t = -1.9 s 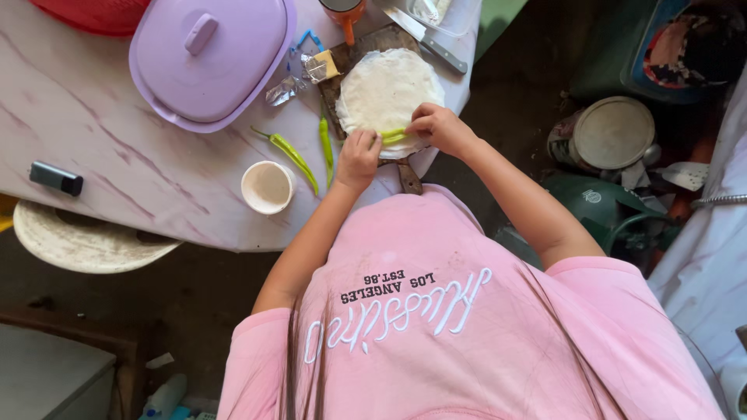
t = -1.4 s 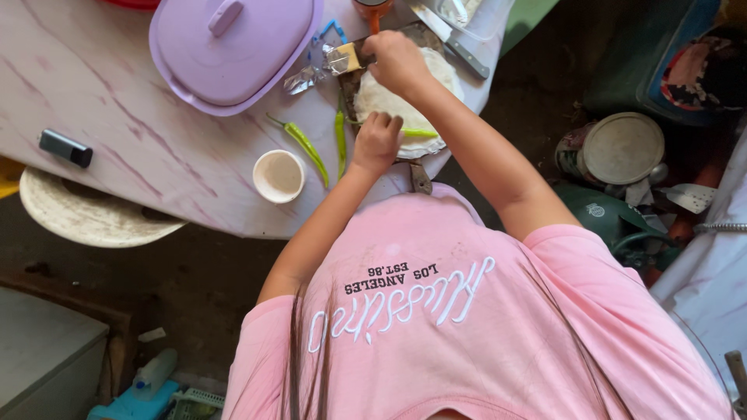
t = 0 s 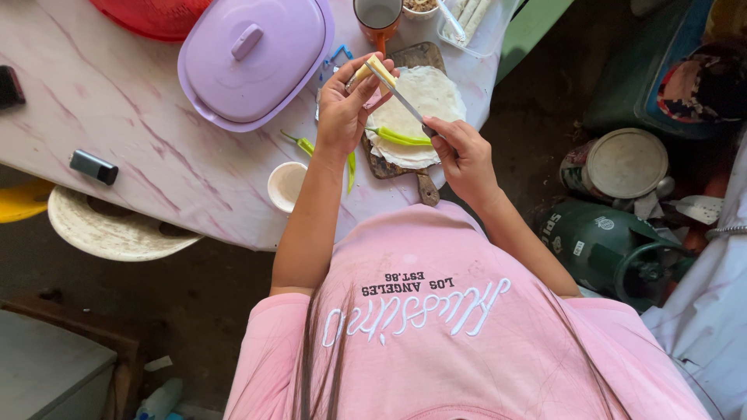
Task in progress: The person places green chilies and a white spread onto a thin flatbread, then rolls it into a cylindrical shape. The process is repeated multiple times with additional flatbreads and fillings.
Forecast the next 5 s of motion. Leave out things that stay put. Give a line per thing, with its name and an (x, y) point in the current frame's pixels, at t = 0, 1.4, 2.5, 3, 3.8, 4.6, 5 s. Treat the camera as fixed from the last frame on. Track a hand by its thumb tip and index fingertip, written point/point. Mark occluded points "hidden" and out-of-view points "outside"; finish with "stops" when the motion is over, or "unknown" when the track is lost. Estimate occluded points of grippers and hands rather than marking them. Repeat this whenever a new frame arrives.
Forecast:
foil-wrapped cheese block: (366, 75) (359, 88) (354, 78) stops
gray-handled kitchen knife: (414, 112) (442, 104) (444, 126) (454, 128) (484, 130) (492, 130) (478, 128)
small cheese slice: (381, 72) (412, 66) (398, 77) (403, 80) (425, 74) (419, 76) (414, 84)
left hand: (374, 77)/(377, 56) (363, 86)/(353, 74) (403, 65)/(402, 65) (417, 73)/(410, 70) (418, 71)/(423, 58) (399, 63)/(413, 57) (410, 79)/(415, 65)
right hand: (433, 138)/(427, 120) (447, 129)/(445, 111) (454, 133)/(442, 121) (460, 140)/(447, 128) (462, 141)/(462, 121) (470, 136)/(464, 118) (469, 137)/(456, 127)

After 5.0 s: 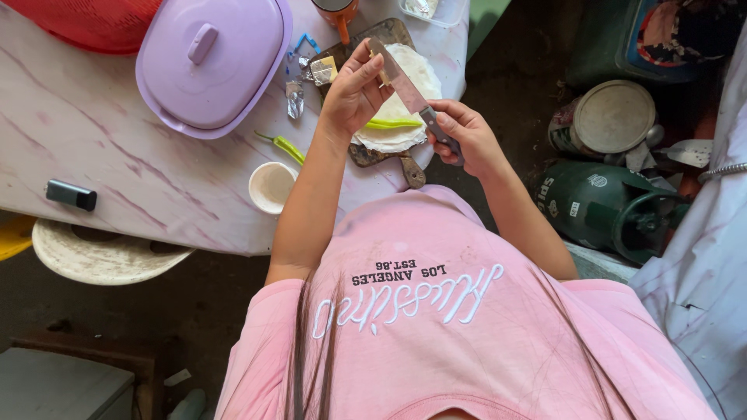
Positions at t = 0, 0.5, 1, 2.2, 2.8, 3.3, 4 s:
slit green chili: (388, 124) (388, 124) (388, 124) (389, 115) (387, 111) (382, 116) (374, 111)
gray-handled kitchen knife: (419, 104) (410, 31) (404, 4) stops
small cheese slice: (378, 66) (360, 84) (372, 104) (390, 117) hidden hidden hidden
left hand: (374, 62)/(378, 47) (360, 84)/(360, 73) (380, 107)/(374, 94) (380, 124)/(375, 117) (371, 105)/(384, 101) (372, 115)/(374, 116) (359, 120)/(360, 111)
right hand: (441, 116)/(428, 106) (429, 48)/(427, 36) (382, 104)/(379, 93) (401, 119)/(404, 116) (411, 124)/(404, 109) (393, 125)/(389, 121) (391, 123)/(391, 119)

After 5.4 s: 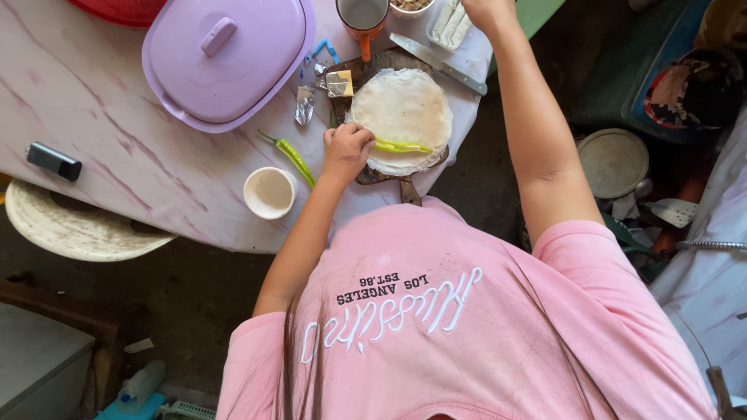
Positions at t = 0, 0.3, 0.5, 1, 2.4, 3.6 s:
metal spoon: hidden (477, 23) (423, 77) (411, 136) (421, 136) hidden

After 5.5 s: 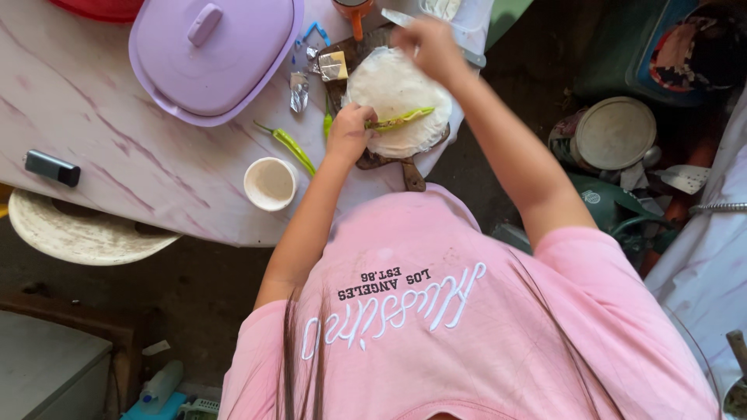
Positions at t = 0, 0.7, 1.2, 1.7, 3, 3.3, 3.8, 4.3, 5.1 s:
left hand: (375, 134)/(373, 120) (377, 140)/(374, 126) (389, 132)/(386, 124) (389, 127)/(388, 125) (392, 129)/(393, 128) (395, 128)/(392, 128) (388, 138)/(390, 119) (361, 140)/(359, 136) (374, 152)/(378, 138)

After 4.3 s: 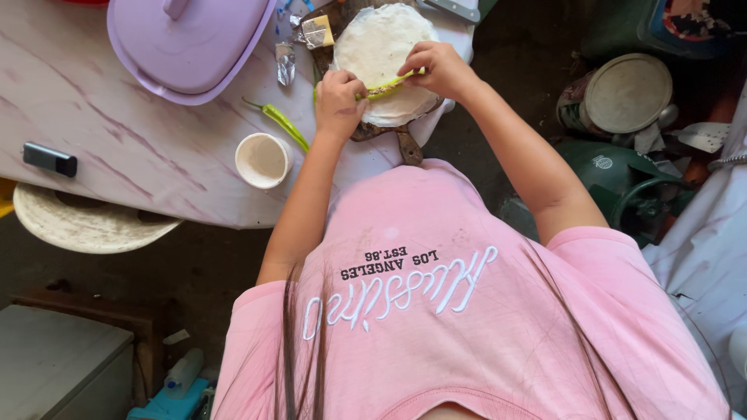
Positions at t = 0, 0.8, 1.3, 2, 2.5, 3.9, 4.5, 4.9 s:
left hand: (365, 102)/(363, 97) (379, 114)/(382, 97) (392, 119)/(395, 80) (387, 116)/(386, 75) (374, 112)/(368, 81) (371, 96)/(371, 96) (369, 93)/(370, 93) (377, 87)/(381, 83)
right hand: (410, 84)/(403, 75) (412, 112)/(412, 109) (418, 111)/(418, 106) (423, 101)/(428, 72) (428, 87)/(417, 77) (417, 87)/(410, 85) (404, 102)/(398, 90) (402, 98)/(395, 88)

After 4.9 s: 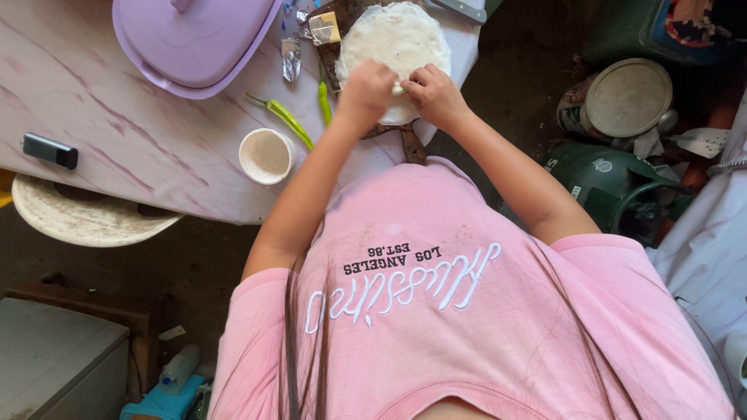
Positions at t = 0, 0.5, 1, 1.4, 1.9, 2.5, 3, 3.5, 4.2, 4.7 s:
left hand: (383, 83)/(387, 79) (385, 97)/(388, 87) (372, 93)/(378, 84) (368, 90)/(370, 86) (366, 98)/(367, 89) (364, 78)/(361, 76) (386, 78)/(386, 76) (386, 79)/(386, 71) (394, 81)/(392, 65) (400, 80)/(394, 52)
right hand: (409, 94)/(402, 85) (410, 93)/(407, 85) (411, 87)/(405, 78) (422, 85)/(405, 83) (418, 91)/(407, 83) (417, 73)/(409, 74) (411, 75)/(412, 73) (416, 79)/(403, 70) (422, 81)/(407, 68) (425, 69)/(415, 60)

